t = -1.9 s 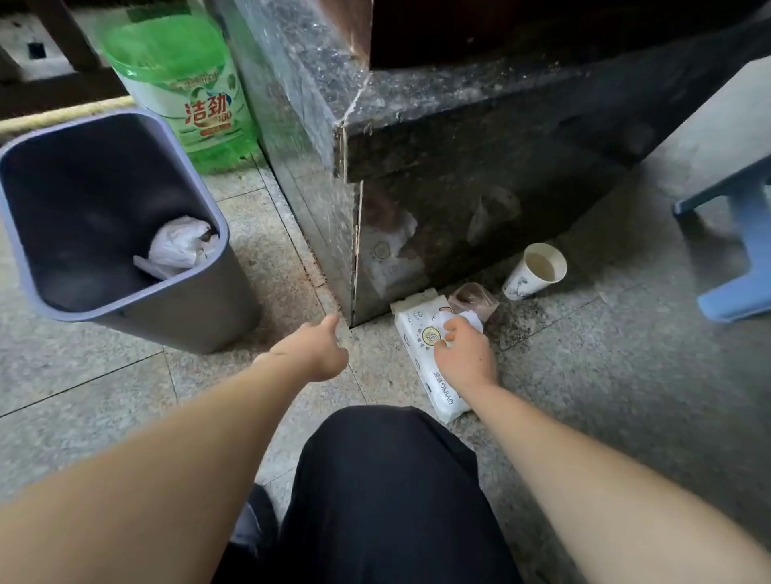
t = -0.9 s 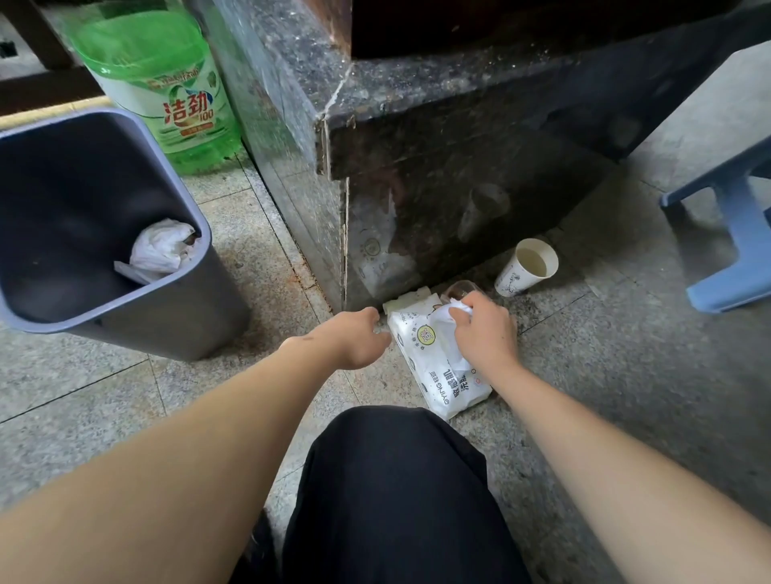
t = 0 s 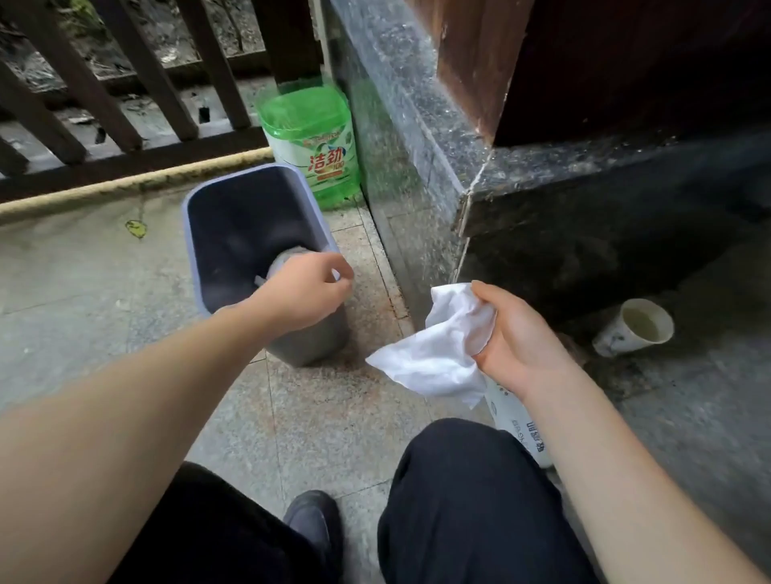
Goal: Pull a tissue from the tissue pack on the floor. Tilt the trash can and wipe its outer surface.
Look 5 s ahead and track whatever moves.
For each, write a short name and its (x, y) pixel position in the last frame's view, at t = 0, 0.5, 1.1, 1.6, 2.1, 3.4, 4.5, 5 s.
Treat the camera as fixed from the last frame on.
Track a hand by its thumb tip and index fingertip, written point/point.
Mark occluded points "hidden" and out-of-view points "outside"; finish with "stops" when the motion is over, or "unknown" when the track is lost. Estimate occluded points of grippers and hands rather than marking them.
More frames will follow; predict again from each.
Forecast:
gray plastic trash can: (265, 250) (261, 257) (253, 260) (264, 300) (278, 319) (250, 346) (264, 332) (266, 333)
white tissue: (440, 346) (384, 344) (376, 333) (374, 312) (413, 294) (362, 340) (301, 319) (358, 317)
left hand: (346, 280)/(353, 280) (339, 284)/(355, 236) (298, 283)/(343, 252) (258, 314)/(308, 283) (282, 308)/(274, 264) (246, 360)/(224, 307) (262, 317)/(244, 284) (270, 323)/(248, 280)
right hand: (467, 288)/(447, 298) (396, 326)/(383, 330) (386, 325)/(386, 319) (381, 299)/(379, 286) (434, 273)/(406, 280) (344, 345)/(343, 337) (297, 350)/(282, 326) (348, 336)/(337, 334)

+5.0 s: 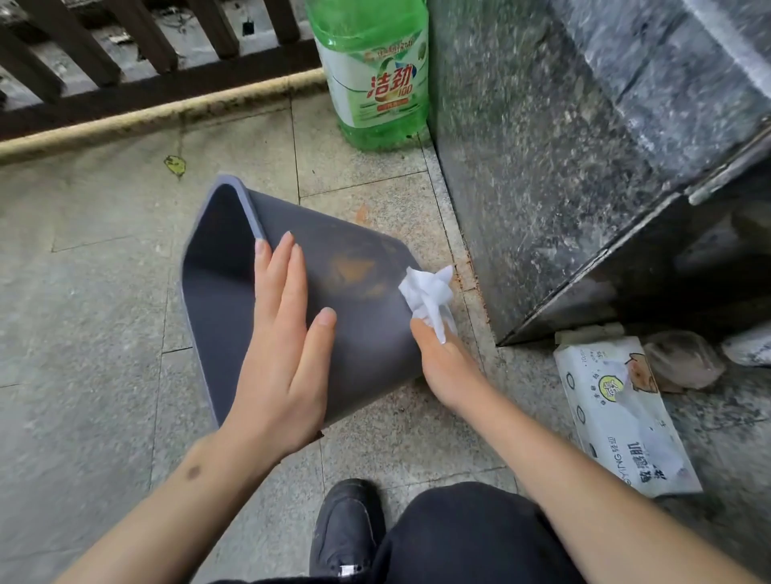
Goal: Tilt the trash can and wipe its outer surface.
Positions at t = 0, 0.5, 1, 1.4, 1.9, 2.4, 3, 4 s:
gray plastic trash can: (313, 307) (311, 307) (297, 313) (295, 308) (303, 282) (290, 299) (283, 293) (290, 278)
white tissue: (429, 296) (382, 276) (408, 284) (317, 274) (436, 290) (412, 295) (357, 261) (353, 269)
left hand: (322, 308)/(294, 244) (325, 309)/(284, 245) (298, 320)/(269, 256) (319, 313)/(277, 251) (356, 292)/(317, 205) (286, 261)/(267, 188) (283, 229)/(265, 166) (321, 216)/(311, 162)
right hand: (416, 319)/(400, 315) (369, 294)/(352, 269) (379, 301)/(372, 282) (297, 310)/(272, 280) (418, 304)/(422, 298) (399, 305)/(399, 288) (325, 291)/(309, 277) (305, 283)/(299, 240)

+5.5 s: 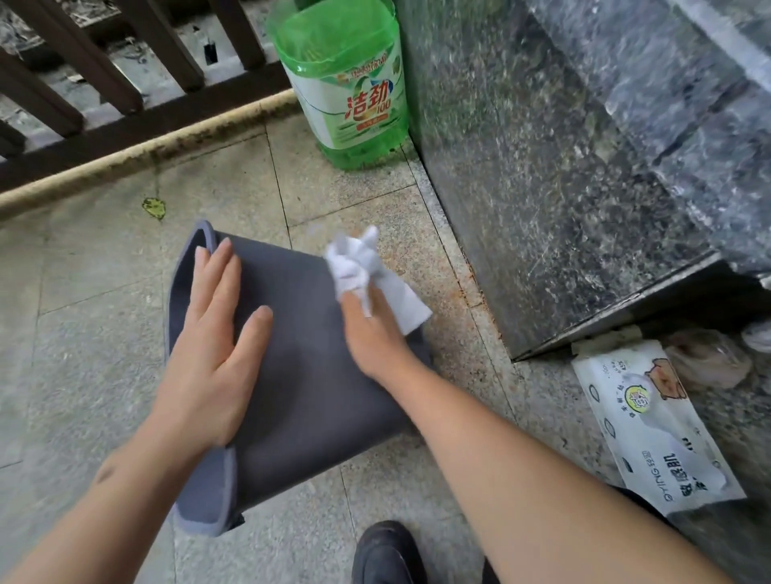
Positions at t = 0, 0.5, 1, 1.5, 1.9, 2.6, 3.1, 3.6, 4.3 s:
gray plastic trash can: (289, 373) (288, 362) (289, 365) (300, 357) (313, 404) (277, 438) (307, 387) (312, 350) (305, 362)
white tissue: (367, 275) (317, 323) (366, 259) (420, 295) (415, 269) (406, 365) (447, 336) (428, 348) (440, 359)
left hand: (264, 305)/(237, 248) (253, 294)/(249, 241) (255, 297)/(236, 246) (263, 327)/(275, 239) (253, 417)/(263, 329) (200, 341)/(176, 290) (178, 335)/(200, 323) (253, 349)/(212, 284) (217, 358)/(174, 278)
right hand: (345, 275)/(326, 279) (290, 345)/(267, 314) (358, 271)/(346, 283) (408, 300)/(410, 304) (412, 277)/(392, 307) (376, 396)/(374, 338) (427, 368)/(398, 359) (404, 385)/(376, 346) (414, 388)/(408, 333)

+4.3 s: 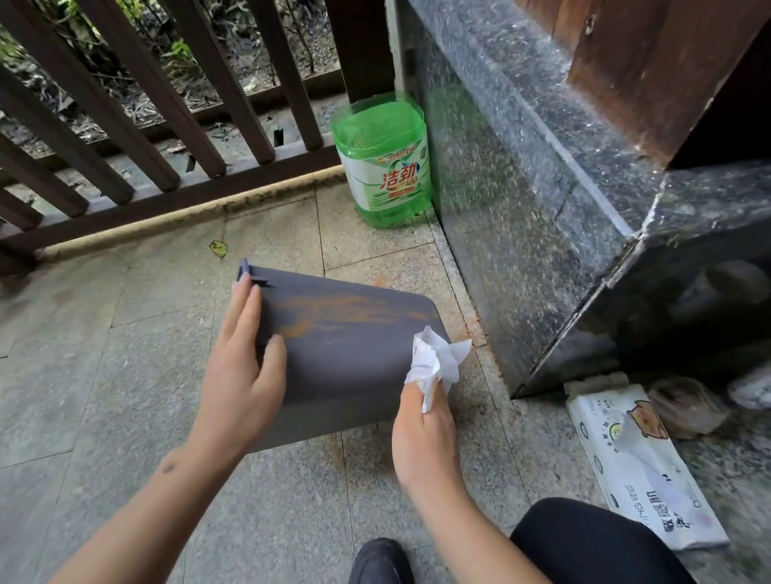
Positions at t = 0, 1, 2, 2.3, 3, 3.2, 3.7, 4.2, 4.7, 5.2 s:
gray plastic trash can: (335, 349) (331, 332) (337, 334) (348, 329) (338, 333) (342, 334) (331, 341) (330, 340) (337, 331) (335, 339)
white tissue: (436, 361) (388, 317) (454, 307) (345, 296) (425, 308) (355, 307) (408, 319) (452, 306) (355, 272) (359, 307)
left hand: (278, 336)/(257, 280) (289, 292)/(294, 258) (310, 292)/(285, 259) (301, 290)/(300, 259) (303, 295)/(305, 261) (307, 290)/(310, 259) (290, 274)/(283, 252) (284, 296)/(277, 262) (317, 300)/(312, 262) (295, 299)/(287, 260)
right hand: (414, 378)/(413, 343) (359, 343)/(354, 325) (442, 308)/(429, 328) (319, 314)/(295, 296) (417, 312)/(403, 303) (344, 332)/(304, 322) (392, 332)/(394, 295) (446, 316)/(438, 303) (329, 295)/(315, 269) (354, 368)/(340, 310)

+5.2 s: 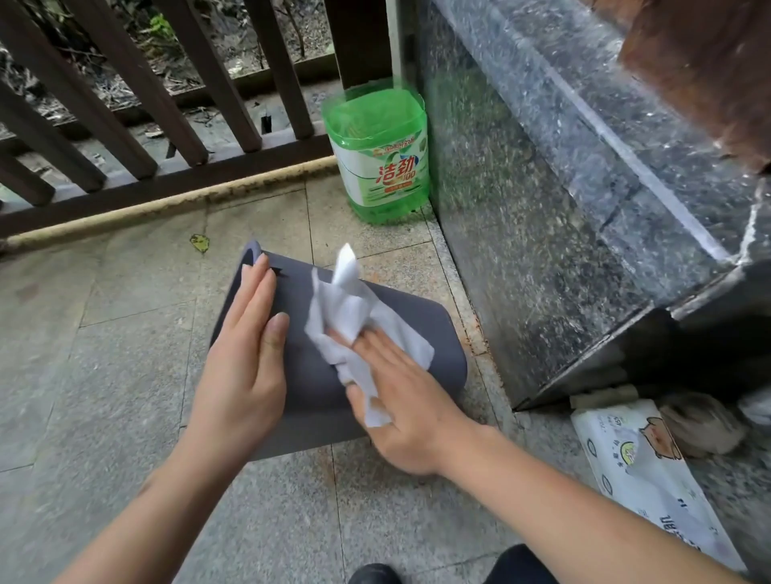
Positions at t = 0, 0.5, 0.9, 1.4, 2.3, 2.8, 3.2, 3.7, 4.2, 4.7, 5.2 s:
gray plastic trash can: (328, 359) (322, 348) (320, 351) (326, 342) (322, 345) (338, 371) (340, 390) (338, 442) (312, 452) (303, 454) (303, 473)
white tissue: (355, 319) (371, 267) (329, 296) (449, 315) (443, 322) (454, 332) (446, 346) (450, 347) (464, 346) (470, 336) (373, 403)
left hand: (282, 314)/(272, 265) (292, 315)/(285, 265) (287, 296)/(282, 254) (294, 295)/(292, 248) (296, 305)/(296, 256) (267, 384)/(289, 279) (228, 431)/(270, 347) (345, 397)/(340, 318) (242, 372)/(246, 318) (194, 368)/(184, 319) (194, 397)/(219, 349)
right hand: (349, 389)/(334, 323) (359, 282)/(344, 274) (300, 332)/(284, 282) (433, 336)/(418, 328) (437, 336)/(418, 331) (492, 317)/(452, 294) (487, 321)/(444, 301) (483, 320)/(447, 300) (494, 326)/(460, 304) (468, 343)/(461, 373) (342, 433)/(327, 409)

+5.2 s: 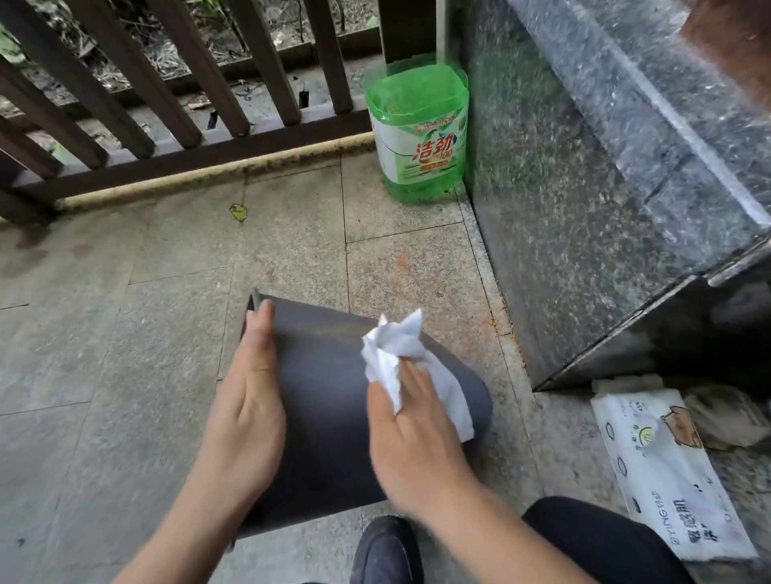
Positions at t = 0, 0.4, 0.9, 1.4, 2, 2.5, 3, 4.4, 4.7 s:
gray plastic trash can: (343, 412) (362, 408) (344, 405) (345, 406) (335, 410) (328, 425) (337, 426) (340, 415) (340, 414)
white tissue: (407, 359) (345, 351) (441, 371) (350, 355) (398, 352) (403, 363) (334, 330) (382, 318) (452, 373)
left hand: (257, 333)/(271, 299) (286, 322)/(306, 295) (282, 343)/(299, 302) (284, 367)/(290, 315) (322, 372)/(325, 312) (262, 401)/(266, 347) (321, 379)/(312, 315) (315, 385)/(315, 329) (292, 390)/(297, 328)
right hand: (379, 381)/(363, 363) (333, 358)/(289, 348) (416, 378)/(408, 388) (345, 369)/(328, 389) (372, 354)/(358, 353) (398, 374)/(391, 370) (313, 346)/(286, 348) (372, 322)/(358, 326) (435, 375)/(437, 375)

